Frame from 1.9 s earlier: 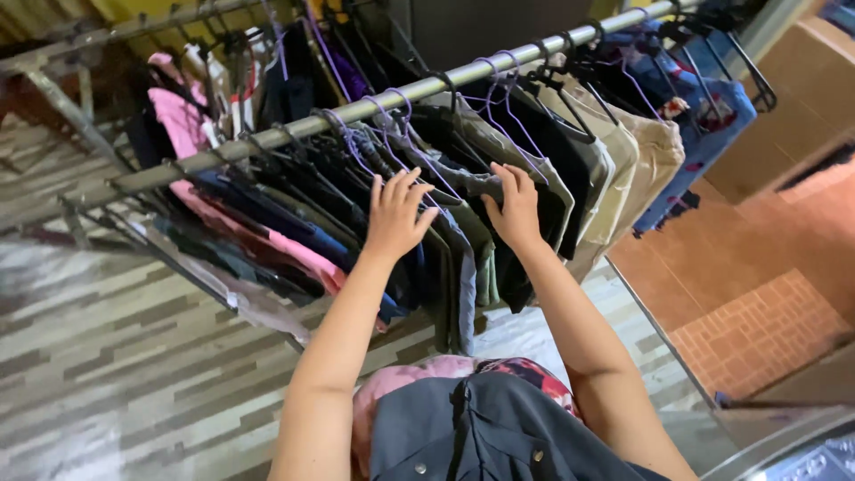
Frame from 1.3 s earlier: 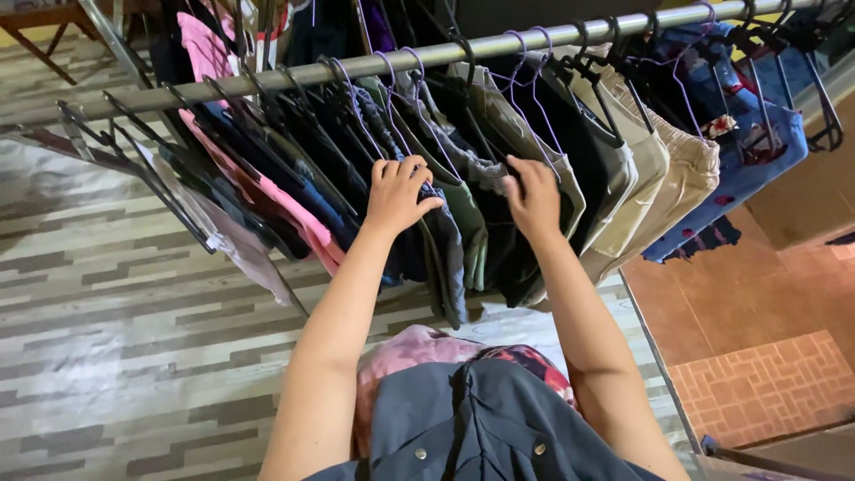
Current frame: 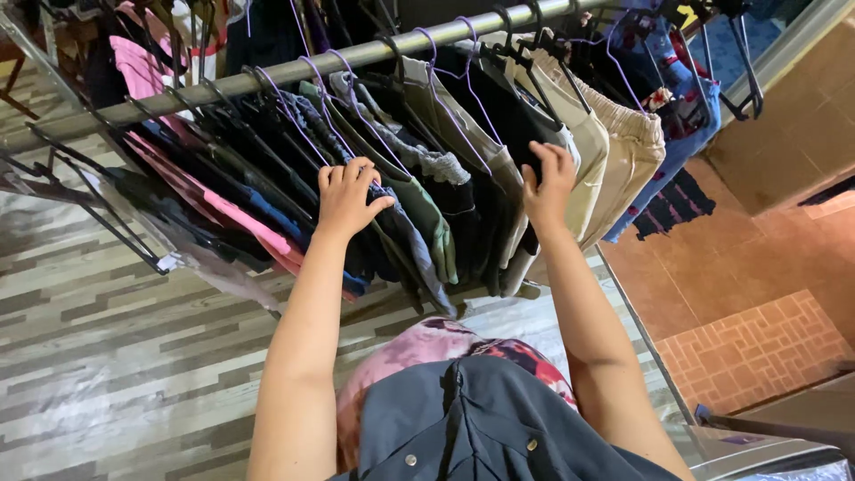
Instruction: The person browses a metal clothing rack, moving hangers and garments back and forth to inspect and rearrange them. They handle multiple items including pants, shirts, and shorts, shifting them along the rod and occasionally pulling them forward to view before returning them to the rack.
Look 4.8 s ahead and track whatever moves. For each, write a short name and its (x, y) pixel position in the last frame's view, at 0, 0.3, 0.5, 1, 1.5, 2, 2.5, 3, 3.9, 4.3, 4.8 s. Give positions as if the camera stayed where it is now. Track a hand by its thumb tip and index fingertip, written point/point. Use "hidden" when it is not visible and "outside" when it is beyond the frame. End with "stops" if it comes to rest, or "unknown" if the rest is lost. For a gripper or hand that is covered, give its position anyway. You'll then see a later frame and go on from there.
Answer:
black top with gray ruffled trim: (452, 194) (452, 194) (452, 194) (466, 203) (456, 209) (461, 204) (439, 207) (423, 205) (408, 175) (398, 175) (398, 174)
plain black top: (514, 134) (525, 143) (518, 140) (519, 153) stops
light gray top: (561, 140) (561, 140) (561, 140) (565, 154) (555, 160) (536, 172) (543, 177) (540, 181) (520, 203) (516, 200) (523, 200)
left hand: (392, 203)/(373, 183) (397, 202)/(380, 181) (414, 185)/(397, 156) (447, 196)/(434, 172) (433, 191)/(425, 180) (457, 183)/(452, 153) (458, 190)/(439, 184) (451, 187)/(435, 186) (447, 192)/(436, 189) (443, 188)/(432, 185) (438, 182)/(427, 184)
right hand: (525, 168)/(530, 145) (535, 165)/(547, 138) (525, 172)/(526, 148) (557, 161)/(581, 129) (554, 160)/(561, 144) (542, 153)/(542, 137) (554, 149)/(550, 136) (549, 153)/(547, 145) (541, 163)/(539, 156) (540, 156)/(539, 150) (536, 152)/(535, 143)

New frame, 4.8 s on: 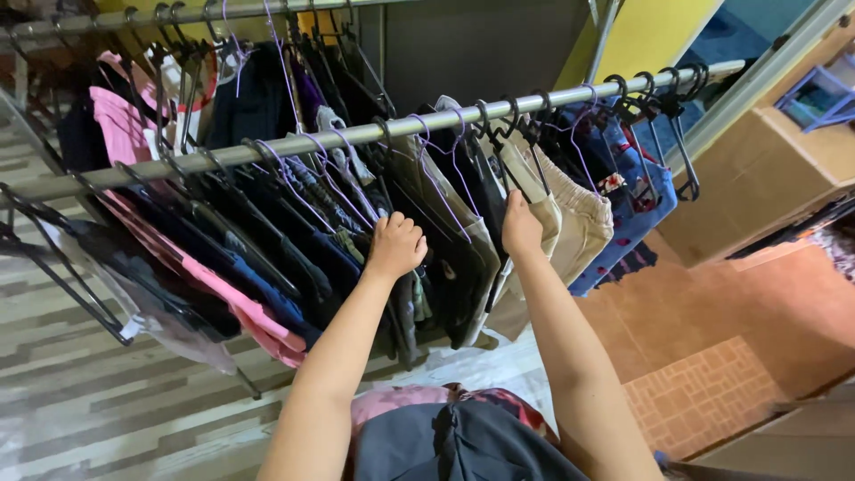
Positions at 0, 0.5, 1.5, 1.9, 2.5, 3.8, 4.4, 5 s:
black top with gray ruffled trim: (387, 227) (388, 222) (391, 224) (393, 223) (423, 226) stops
khaki long-sleeved top: (470, 230) (470, 230) (470, 230) (470, 230) (470, 230) (472, 251) stops
light gray top: (505, 254) (534, 232) stops
cream short-sleeved top: (541, 214) (542, 219) (572, 209) stops
blue garment with red print: (639, 200) (639, 200) (639, 200) (639, 200) (619, 213) (607, 200) (598, 194) (598, 194)
empty black plastic hangers: (679, 144) (679, 144) (679, 144) (679, 144) (679, 144) (661, 127) (649, 128) (652, 130)
left hand: (426, 235)/(414, 237) (420, 235)/(411, 235) (415, 237)/(406, 240) (416, 235)/(407, 238) (501, 223)/(506, 192) (483, 231)/(478, 213) stops
right hand: (513, 209)/(512, 200) (508, 201)/(522, 194) (595, 197)/(616, 177) (578, 198)/(592, 183) (615, 195)/(619, 177) (647, 174)/(655, 162) (654, 176)/(655, 172) (655, 170)/(649, 169)

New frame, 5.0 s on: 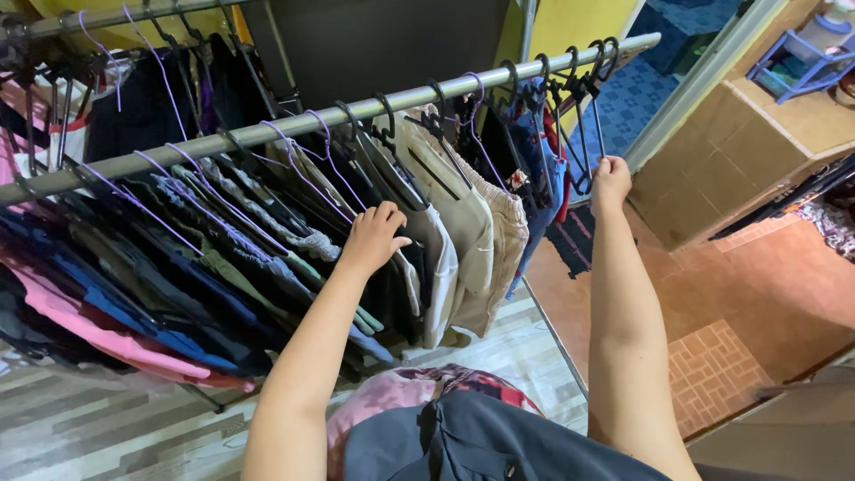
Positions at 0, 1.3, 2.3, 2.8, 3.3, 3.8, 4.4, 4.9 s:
khaki long-sleeved top: (403, 265) (401, 263) (400, 263) (399, 265) (397, 265) (397, 265) (394, 268) (400, 247)
beige elastic-waist shorts: (505, 238) (505, 238) (505, 238) (505, 238) (505, 238) (505, 238) (508, 219) (503, 215)
dark garment with floral trim: (509, 171) (509, 171) (509, 171) (509, 171) (537, 161) (543, 153) stops
blue garment with red print: (541, 187) (542, 181) (556, 187) (571, 182) stops
left hand: (407, 244)/(399, 226) (402, 239)/(395, 222) (402, 239)/(395, 223) (403, 239)/(395, 224) (402, 241)/(393, 225) (402, 239)/(393, 224) (400, 241)/(392, 224) (396, 232)/(396, 195)
right hand: (603, 158)/(597, 157) (557, 156)/(563, 135) (562, 161)/(553, 146) (536, 164)/(534, 149) (557, 166)/(550, 143) (508, 193)/(502, 156) (552, 181)/(538, 159) (478, 191)/(478, 159)

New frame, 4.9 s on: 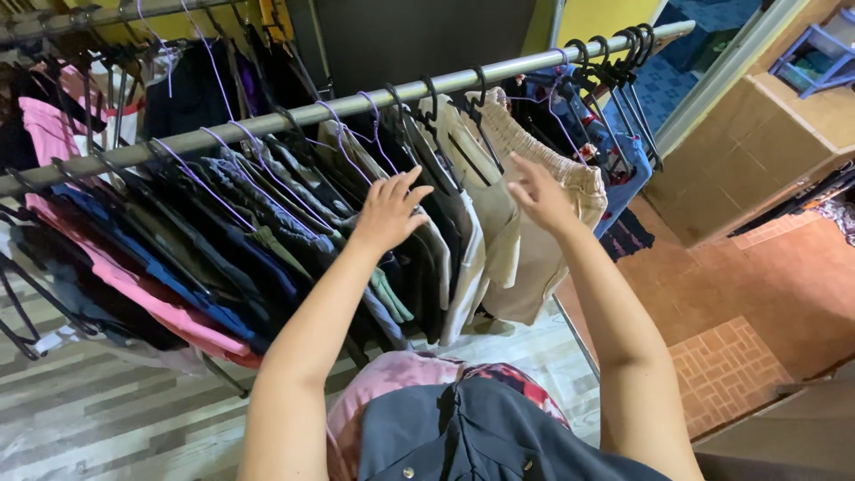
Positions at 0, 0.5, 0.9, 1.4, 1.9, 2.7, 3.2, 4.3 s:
plain black top: (446, 230) (446, 230) (446, 230) (446, 230) (446, 230) (446, 230) (446, 230) (455, 197)
light gray top: (468, 240) (468, 240) (468, 240) (468, 240) (485, 203) (546, 182) stops
cream short-sleeved top: (496, 214) (514, 206) (513, 198) (507, 184) stops
beige elastic-waist shorts: (554, 220) (554, 220) (554, 220) (554, 220) (554, 220) (549, 196) (558, 202) (568, 197)
left hand: (427, 223)/(429, 186) (409, 219)/(394, 209) (404, 219)/(391, 211) stops
right hand: (509, 186)/(510, 155) (526, 189)/(514, 152) (562, 179)/(554, 143) (490, 206)/(488, 165) (525, 196)/(512, 162) (570, 178)/(581, 149) (569, 179)/(574, 176) (516, 193)/(522, 200)

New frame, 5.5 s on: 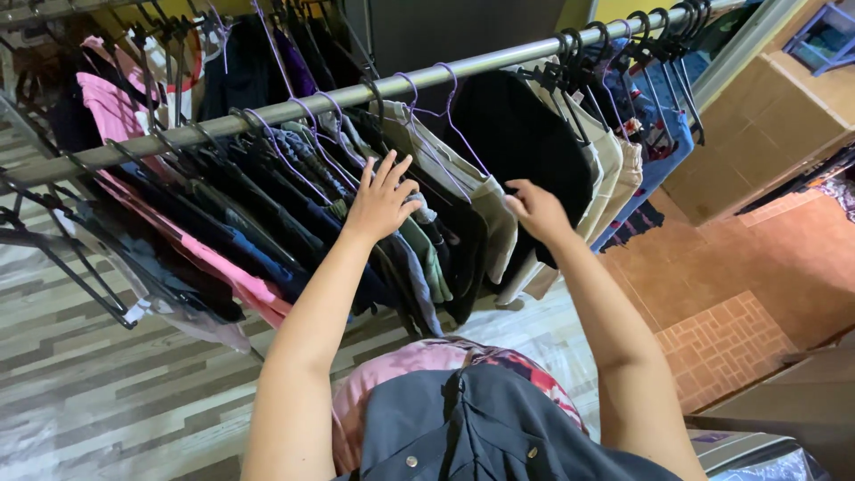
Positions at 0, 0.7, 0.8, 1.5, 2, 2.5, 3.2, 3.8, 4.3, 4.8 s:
black top with gray ruffled trim: (436, 234) (436, 234) (436, 234) (436, 234) (436, 234) (436, 234) (436, 234) (428, 224) (475, 209) (474, 211)
black printed shirt: (462, 240) (462, 240) (462, 240) (462, 240) (454, 231) (480, 216) (462, 179) stops
khaki long-sleeved top: (488, 207) (510, 189) (514, 188) (551, 185) stops
left hand: (423, 204)/(412, 187) (419, 207)/(406, 194) (419, 207)/(406, 195) (396, 204)/(393, 172) (384, 209)/(377, 198) (386, 206)/(377, 197) (387, 208)/(378, 199) (384, 210)/(374, 202) (383, 209)/(373, 203) (378, 208)/(379, 172)
right hand: (507, 200)/(511, 184) (559, 181)/(564, 197) (567, 179)/(570, 194) (509, 194)/(511, 179) (489, 186)/(498, 198) (551, 177)/(552, 189) (479, 197)/(477, 193) (448, 192)/(456, 184) (523, 174)/(529, 171) (516, 184)/(536, 158)

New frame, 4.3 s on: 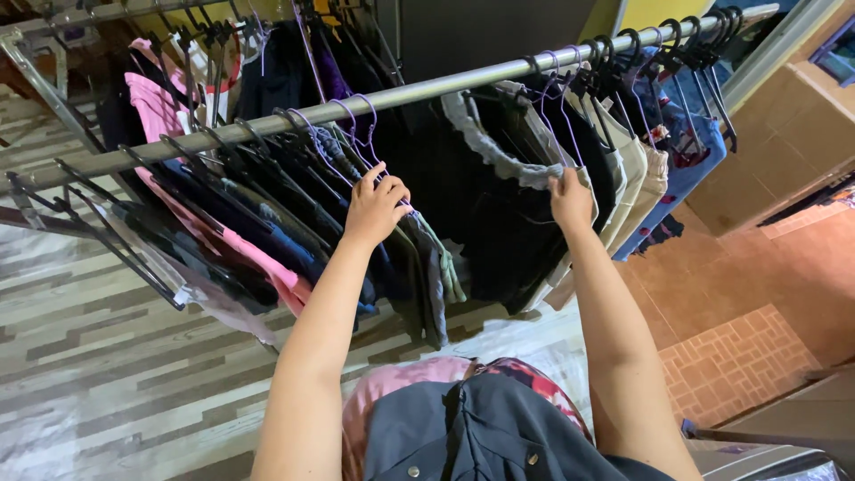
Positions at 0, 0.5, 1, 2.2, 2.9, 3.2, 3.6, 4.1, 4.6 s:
blue-gray elastic-waist shorts: (427, 261) (427, 261) (427, 261) (427, 261) (427, 261) (396, 254) (395, 241) (444, 240) (472, 221)
green sleeveless top: (446, 265) (446, 265) (454, 248) (474, 204) (451, 215) stops
black top with gray ruffled trim: (508, 211) (514, 211) (541, 193) stops
left hand: (412, 210)/(401, 203) (406, 209)/(410, 173) (382, 199)/(364, 201) (372, 200)/(354, 206) (371, 200)/(355, 204) (372, 203)/(356, 207) (368, 205)/(352, 209) (371, 208)/(354, 210) (378, 205)/(362, 208)
right hand: (551, 179)/(557, 177) (545, 189)/(567, 163) (453, 216)/(454, 208) (557, 192)/(559, 201) (466, 219)/(463, 214) (426, 230)/(429, 219) (447, 210)/(455, 209) (521, 204)/(527, 205) (522, 200)/(525, 199)

